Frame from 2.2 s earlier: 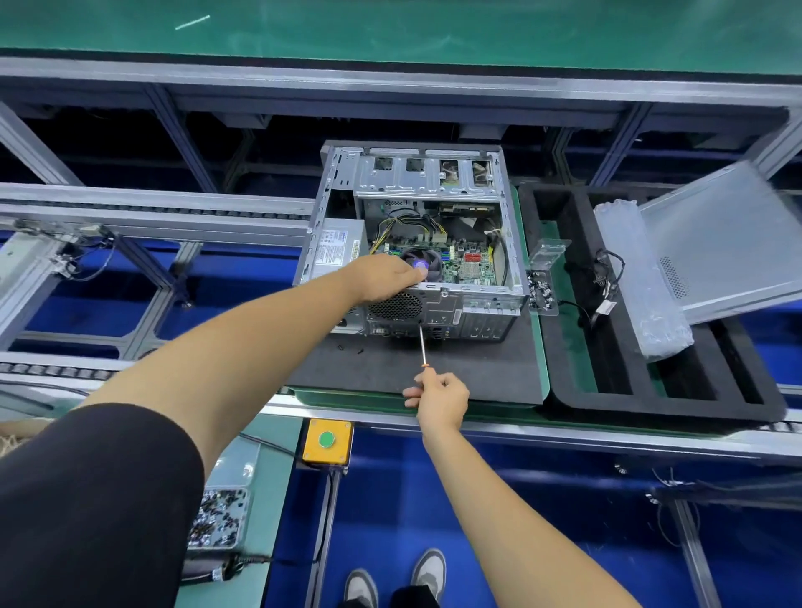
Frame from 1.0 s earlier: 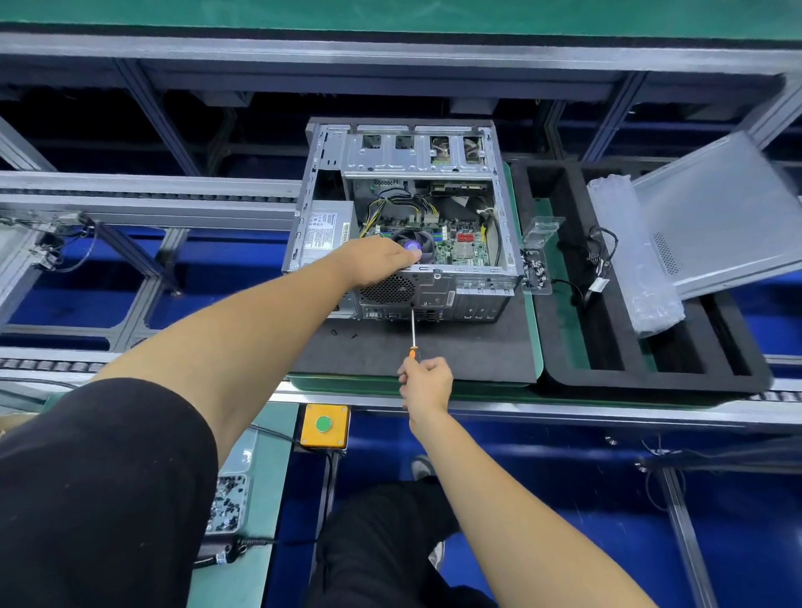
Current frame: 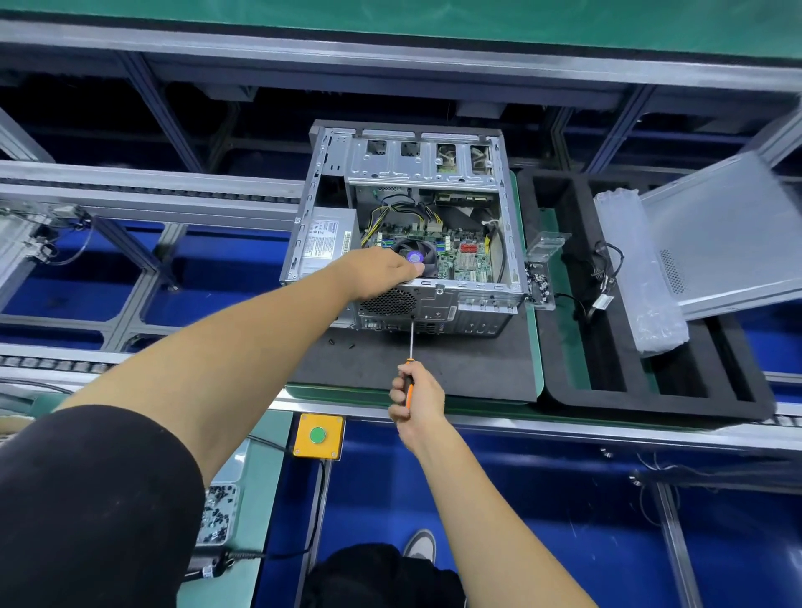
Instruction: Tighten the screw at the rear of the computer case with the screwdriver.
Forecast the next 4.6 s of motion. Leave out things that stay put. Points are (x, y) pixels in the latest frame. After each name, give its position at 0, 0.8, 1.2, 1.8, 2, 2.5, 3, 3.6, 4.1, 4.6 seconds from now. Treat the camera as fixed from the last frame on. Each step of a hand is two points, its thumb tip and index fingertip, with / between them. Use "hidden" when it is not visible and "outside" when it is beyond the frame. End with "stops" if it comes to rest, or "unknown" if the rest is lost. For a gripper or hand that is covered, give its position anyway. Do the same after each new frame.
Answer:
left hand: (422, 265)/(407, 274) (419, 267)/(419, 269) stops
right hand: (399, 373)/(403, 379) (401, 380)/(410, 381) (415, 373)/(418, 384) (414, 369)/(426, 367) (412, 377)/(419, 380) (412, 372)/(422, 371) (405, 373)/(405, 375) (397, 374)/(404, 378) (404, 372)/(410, 382) (413, 368)/(418, 373)

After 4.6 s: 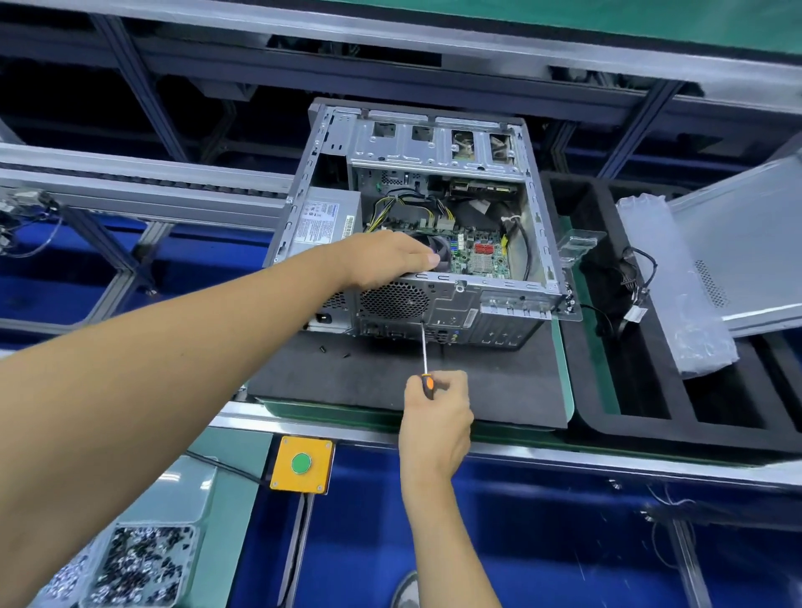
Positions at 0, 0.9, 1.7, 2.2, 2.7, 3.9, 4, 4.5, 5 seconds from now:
orange and black screwdriver: (426, 376) (430, 377) (423, 376) (424, 376) (427, 373) (405, 355) stops
left hand: (439, 255)/(437, 259) (437, 259)/(420, 269) (438, 260)/(436, 259) (438, 260)/(428, 274) (401, 271)/(412, 266) (345, 353)/(335, 332) (348, 355)/(338, 330) (347, 341)/(339, 332) (347, 363)/(343, 338)
right hand: (423, 384)/(430, 390) (431, 384)/(433, 390) (419, 381)/(431, 381) (412, 380)/(422, 387) (427, 377)/(432, 361) (417, 368)/(415, 360) stops

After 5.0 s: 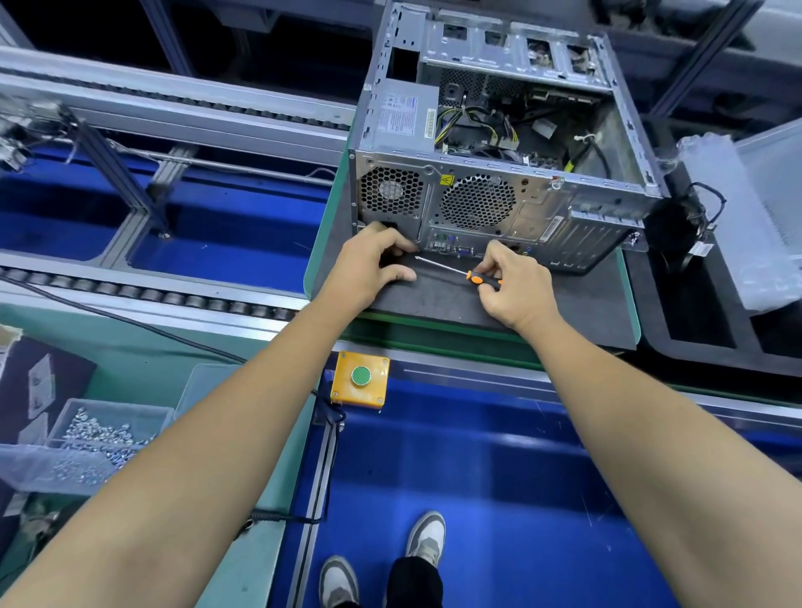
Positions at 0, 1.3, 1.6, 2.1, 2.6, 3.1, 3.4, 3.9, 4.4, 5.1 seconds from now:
orange and black screwdriver: (471, 276) (477, 273) (477, 272) (482, 265) (482, 263) (465, 284) (447, 285) (434, 289) stops
small black screw: hidden (414, 250) (424, 247) (437, 233) stops
left hand: (412, 277)/(408, 251) (408, 248)/(401, 248) (413, 245)/(422, 240) (427, 233)/(430, 234) (434, 227)/(438, 232) (443, 222)/(447, 239) (440, 222)/(442, 247) (435, 227)/(437, 244) (439, 230)/(439, 238) (443, 232)/(443, 243)
right hand: (484, 288)/(486, 275) (490, 285)/(490, 276) (491, 285)/(490, 273) (494, 278)/(493, 268) (492, 276)/(493, 266) (470, 303)/(475, 297) (447, 318)/(457, 306) (428, 320)/(436, 306) (427, 319)/(437, 306) (430, 295)/(434, 291)

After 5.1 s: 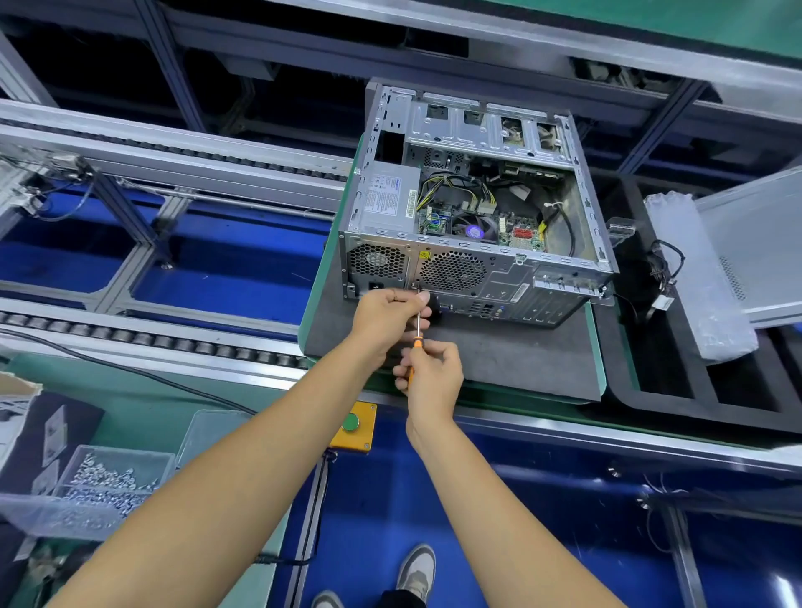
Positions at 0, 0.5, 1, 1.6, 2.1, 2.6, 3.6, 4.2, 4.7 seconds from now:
orange and black screwdriver: (417, 343) (417, 342) (416, 341) (415, 339) (416, 337) (414, 337) (417, 349) (417, 348) (413, 361)
left hand: (425, 294)/(425, 303) (417, 295)/(426, 301) (426, 301)/(424, 301) (427, 301)/(427, 305) (424, 306)/(425, 313) (420, 328)/(428, 316) (430, 332)/(425, 315) (437, 331)/(421, 316) (426, 349)/(412, 332)
right hand: (413, 352)/(416, 348) (407, 360)/(413, 362) (405, 355)/(407, 359) (405, 351)/(399, 356) (409, 349)/(409, 360) (401, 340)/(396, 350) (406, 360)/(411, 363) (405, 355)/(402, 357) (407, 382)/(399, 378)

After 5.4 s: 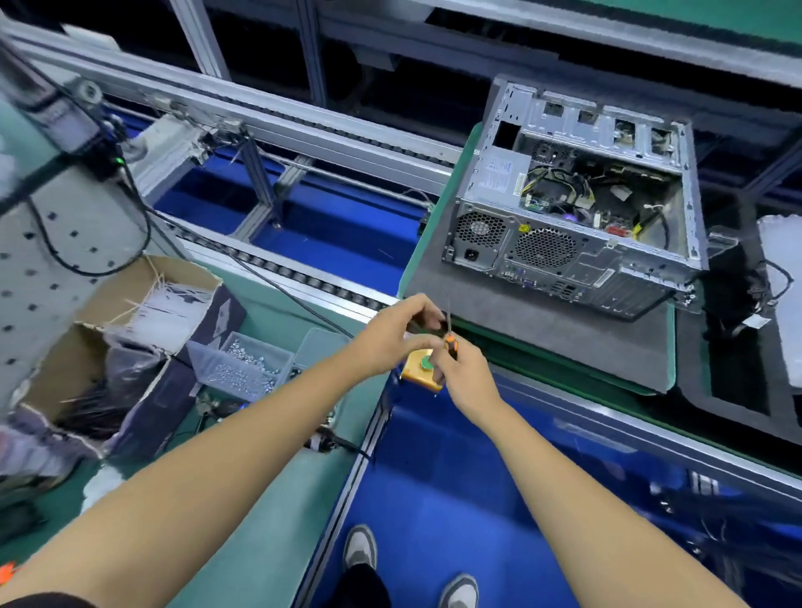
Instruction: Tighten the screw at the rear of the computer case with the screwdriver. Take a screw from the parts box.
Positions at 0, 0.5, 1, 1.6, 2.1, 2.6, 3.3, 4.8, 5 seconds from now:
orange and black screwdriver: (450, 338) (372, 365) (372, 369) (363, 383) (357, 385) (362, 388) (366, 390) (506, 353) (609, 350)
left hand: (440, 343)/(434, 330) (299, 373)/(300, 365) (295, 383)/(311, 375) (247, 376)/(256, 359) (288, 397)/(292, 389) (287, 396)/(297, 394) (307, 412)/(308, 402) (461, 336)/(460, 334) (560, 338)/(560, 333)
right hand: (440, 355)/(436, 365) (371, 384)/(374, 390) (372, 389)/(372, 391) (363, 399)/(363, 406) (357, 400)/(357, 408) (362, 405)/(362, 410) (365, 408)/(368, 414) (506, 366)/(503, 380) (609, 364)/(607, 377)

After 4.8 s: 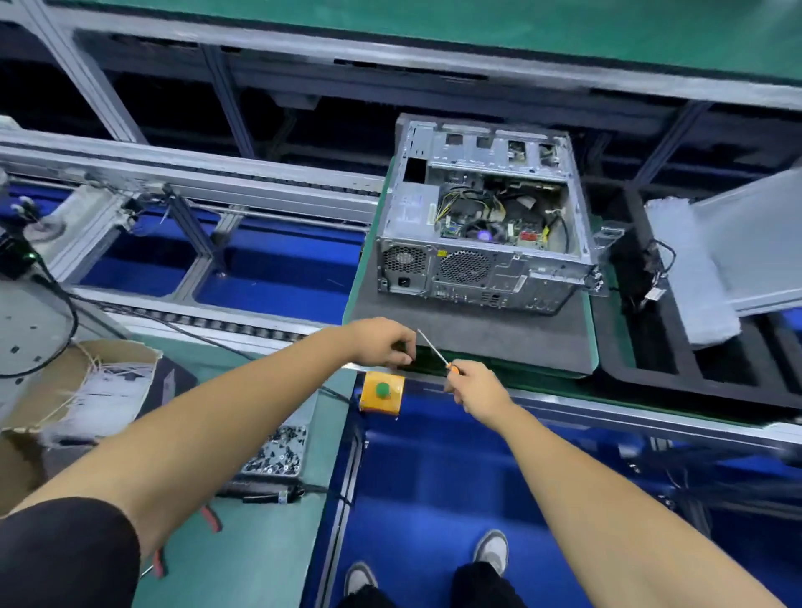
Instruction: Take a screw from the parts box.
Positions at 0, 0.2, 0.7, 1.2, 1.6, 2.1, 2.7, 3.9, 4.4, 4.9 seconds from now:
orange and black screwdriver: (451, 367) (539, 346) (628, 313) stops
left hand: (406, 360)/(407, 358) (494, 344)/(494, 339) (588, 309)/(598, 310) (583, 273)/(587, 274) (585, 286)/(589, 284) (577, 284)/(582, 277) (577, 278)/(589, 278) (572, 265)/(570, 265) (572, 256)/(582, 258) (573, 260)/(587, 257)
right hand: (453, 379)/(452, 393) (542, 359)/(542, 371) (627, 324)/(640, 322) (628, 319)/(632, 323) stops

